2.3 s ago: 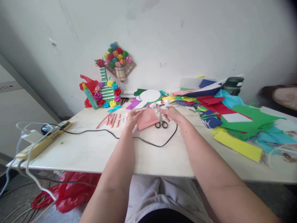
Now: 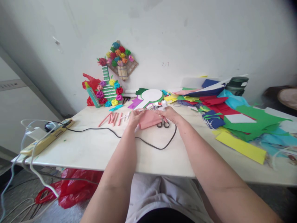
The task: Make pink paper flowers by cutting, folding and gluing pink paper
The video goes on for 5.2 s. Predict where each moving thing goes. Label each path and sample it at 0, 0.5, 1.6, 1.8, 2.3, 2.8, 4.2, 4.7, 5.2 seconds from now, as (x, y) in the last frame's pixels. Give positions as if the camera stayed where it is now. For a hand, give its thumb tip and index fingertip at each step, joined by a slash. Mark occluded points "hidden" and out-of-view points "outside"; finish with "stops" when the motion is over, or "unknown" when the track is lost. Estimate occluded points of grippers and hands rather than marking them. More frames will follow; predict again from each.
white hot glue gun: (162, 106) (163, 105) (158, 106) (158, 106) (159, 106) (162, 105) (169, 113) stops
right hand: (154, 112)/(159, 115) (157, 110)/(162, 114) (151, 114)/(155, 115) (150, 114)/(155, 115) (152, 112)/(156, 115) (154, 111)/(159, 114) (167, 106)/(166, 103) (160, 111)/(156, 109) (160, 112)/(157, 108)

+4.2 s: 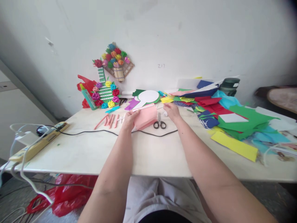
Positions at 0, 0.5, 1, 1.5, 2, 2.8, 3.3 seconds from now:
pink paper sheet: (145, 117) (146, 117) (146, 118) (146, 119) (146, 119) (145, 119) (149, 123)
thin white stick: (143, 108) (145, 108) (145, 110) (145, 110) (145, 111) (145, 110) (149, 115)
left hand: (140, 111)/(139, 113) (141, 112)/(141, 112) (140, 113)/(140, 113) (141, 113)/(140, 113) (140, 113)/(140, 113) (139, 113)/(139, 113) (145, 116)/(145, 117)
right hand: (164, 107)/(162, 104) (156, 112)/(152, 111) (156, 113)/(154, 110) (156, 109)/(154, 108) (156, 109)/(154, 108) (163, 104)/(160, 106) (153, 113)/(155, 116)

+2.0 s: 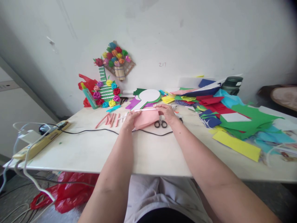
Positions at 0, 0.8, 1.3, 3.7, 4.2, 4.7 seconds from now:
left hand: (141, 112)/(141, 112) (140, 112)/(140, 112) (146, 115)/(146, 116) (144, 113)/(144, 114) (146, 114)/(147, 112) (147, 117)/(148, 113)
right hand: (156, 108)/(155, 108) (163, 103)/(160, 105) (154, 112)/(156, 115) (153, 111)/(152, 111) (153, 114)/(151, 112) (153, 115)/(152, 113)

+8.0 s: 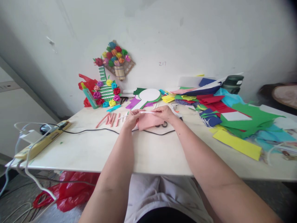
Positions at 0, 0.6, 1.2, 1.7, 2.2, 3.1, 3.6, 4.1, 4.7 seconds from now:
left hand: (144, 114)/(145, 111) (144, 115)/(145, 112) (145, 115)/(146, 111) (145, 115)/(146, 112) (142, 115)/(146, 110) (145, 113)/(145, 113) (146, 113)/(146, 114) (139, 108)/(144, 111) (134, 107)/(136, 109)
right hand: (153, 114)/(150, 112) (152, 115)/(149, 111) (152, 111)/(150, 110) (154, 110)/(160, 115) (153, 112)/(161, 114) (153, 113)/(161, 115) (153, 112)/(159, 116) (154, 111)/(161, 113) (154, 110)/(163, 112)

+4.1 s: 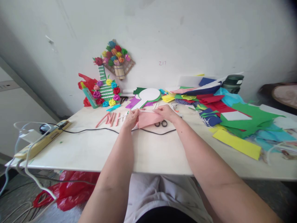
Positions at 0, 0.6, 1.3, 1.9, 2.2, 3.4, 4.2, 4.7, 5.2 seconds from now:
left hand: (139, 108)/(144, 110) (134, 106)/(136, 109) (144, 114)/(145, 111) (142, 112)/(142, 111) (142, 112)/(143, 110) stops
right hand: (153, 110)/(161, 113) (154, 110)/(163, 112) (153, 111)/(161, 114) (156, 108)/(156, 109) stops

